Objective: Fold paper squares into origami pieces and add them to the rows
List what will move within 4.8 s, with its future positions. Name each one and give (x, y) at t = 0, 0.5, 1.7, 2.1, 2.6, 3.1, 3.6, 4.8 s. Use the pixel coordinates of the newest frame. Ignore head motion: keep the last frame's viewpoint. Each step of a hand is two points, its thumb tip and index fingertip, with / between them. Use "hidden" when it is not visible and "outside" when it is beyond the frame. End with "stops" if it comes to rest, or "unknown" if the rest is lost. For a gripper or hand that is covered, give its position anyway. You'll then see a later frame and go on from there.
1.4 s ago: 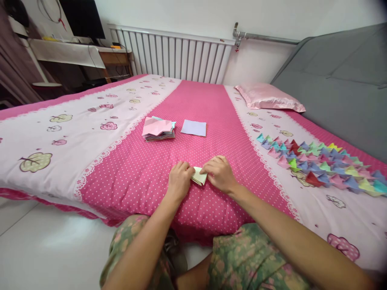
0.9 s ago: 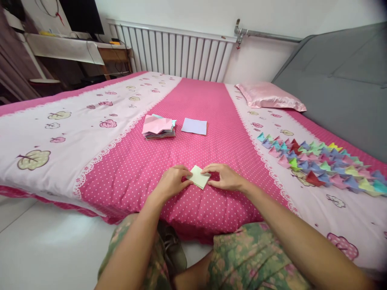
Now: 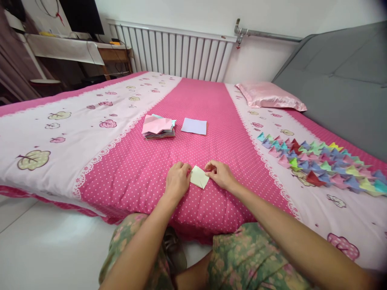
pale green origami paper: (199, 177) (200, 178) (195, 164) (194, 167) (192, 166) (193, 166) (195, 169) (205, 174)
left hand: (190, 173)/(191, 171) (188, 186)/(200, 172) (197, 170)/(197, 166) (198, 170)/(197, 166) (198, 171)/(197, 166) (202, 174)/(200, 171) (205, 176)/(202, 174) (202, 175)/(200, 166)
right hand: (206, 174)/(204, 171) (214, 179)/(200, 173) (204, 169)/(200, 157) (202, 170)/(198, 163) (202, 170)/(198, 169) (202, 170)/(203, 170) stops

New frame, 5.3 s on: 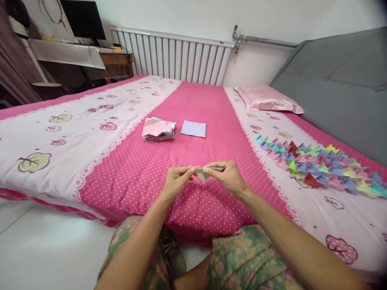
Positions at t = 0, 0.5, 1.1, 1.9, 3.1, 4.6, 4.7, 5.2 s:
left hand: (196, 169)/(200, 169) (203, 171)/(204, 171) (198, 169)/(201, 169) (200, 170)/(202, 170) (204, 174)/(208, 173) (212, 183)/(212, 184) (213, 184)/(212, 184) (213, 184)/(212, 187)

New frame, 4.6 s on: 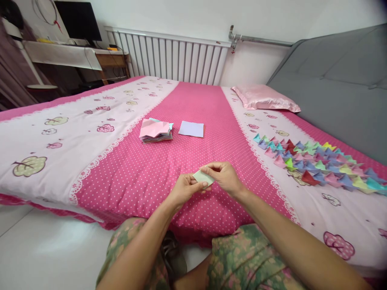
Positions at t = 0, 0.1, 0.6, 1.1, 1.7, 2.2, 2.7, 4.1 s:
pale green origami paper: (203, 177) (203, 176) (204, 177) (204, 181) (198, 174) (200, 173) (201, 172) (196, 174)
left hand: (210, 184)/(210, 184) (211, 184)/(210, 184) (211, 185)/(210, 188) (202, 175)/(207, 180) (195, 171)/(199, 172) (194, 173)/(202, 174) (202, 173)/(208, 173) (202, 175)/(204, 175)
right hand: (202, 169)/(201, 172) (204, 167)/(202, 172) (203, 166)/(203, 173) (203, 169)/(198, 169) (204, 180)/(195, 173) (200, 176)/(196, 173) (201, 170)/(198, 173) (200, 173)/(202, 174)

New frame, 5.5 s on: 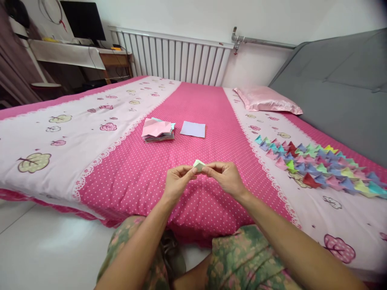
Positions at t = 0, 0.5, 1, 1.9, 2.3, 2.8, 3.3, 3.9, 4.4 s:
pale green origami paper: (199, 166) (199, 168) (201, 176) (200, 168) (203, 170) (206, 171) (205, 171) (203, 175) (202, 173)
left hand: (198, 170)/(198, 170) (199, 170)/(197, 161) (203, 176)/(202, 176) (205, 177)/(201, 176) (204, 179)/(204, 179) (205, 178)/(201, 183) (204, 174)/(204, 179) (203, 175)/(202, 177) (204, 177)/(203, 170)

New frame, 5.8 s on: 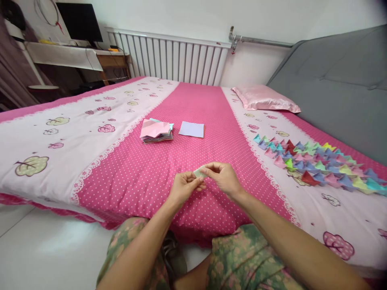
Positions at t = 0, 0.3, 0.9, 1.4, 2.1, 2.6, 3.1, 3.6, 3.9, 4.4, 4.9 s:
pale green origami paper: (199, 173) (200, 175) (197, 171) (199, 173) (199, 175) (199, 178) (197, 180) stops
left hand: (206, 178)/(204, 181) (207, 179)/(205, 181) (204, 177)/(204, 177) (201, 176)/(198, 170) (199, 177)/(200, 176) (195, 177)/(198, 176) (188, 179)/(193, 177) (191, 182)/(193, 180) stops
right hand: (202, 169)/(201, 170) (202, 169)/(202, 172) (201, 171)/(199, 171) (200, 174)/(199, 173) (201, 175)/(199, 176) (202, 175)/(200, 177) (204, 178)/(202, 178) (201, 182)/(196, 183) (201, 184)/(194, 184) (200, 178)/(200, 180) (199, 179)/(199, 179)

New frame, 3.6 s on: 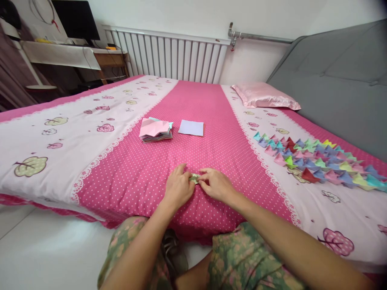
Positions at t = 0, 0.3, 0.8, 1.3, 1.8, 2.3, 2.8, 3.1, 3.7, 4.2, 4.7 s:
pale green origami paper: (195, 178) (195, 177) (196, 178) (196, 179) (194, 180) (195, 181) (195, 177) (195, 177) (240, 155) (301, 169) (300, 167)
left hand: (190, 180)/(193, 178) (192, 180)/(194, 180) (191, 180)/(193, 180) (191, 180)/(192, 180) (190, 177)/(189, 180) (190, 176)/(189, 180) (189, 179)/(193, 174) (173, 170)/(176, 163) (179, 164)/(176, 158) stops
right hand: (201, 181)/(196, 182) (201, 183)/(194, 183) (200, 177)/(199, 179) (198, 178)/(199, 178) (198, 179)/(199, 180) (197, 179)/(195, 177) (199, 187)/(199, 177) (203, 180)/(200, 178) (245, 161)/(241, 161) (309, 176)/(304, 174) (305, 172)/(303, 165)

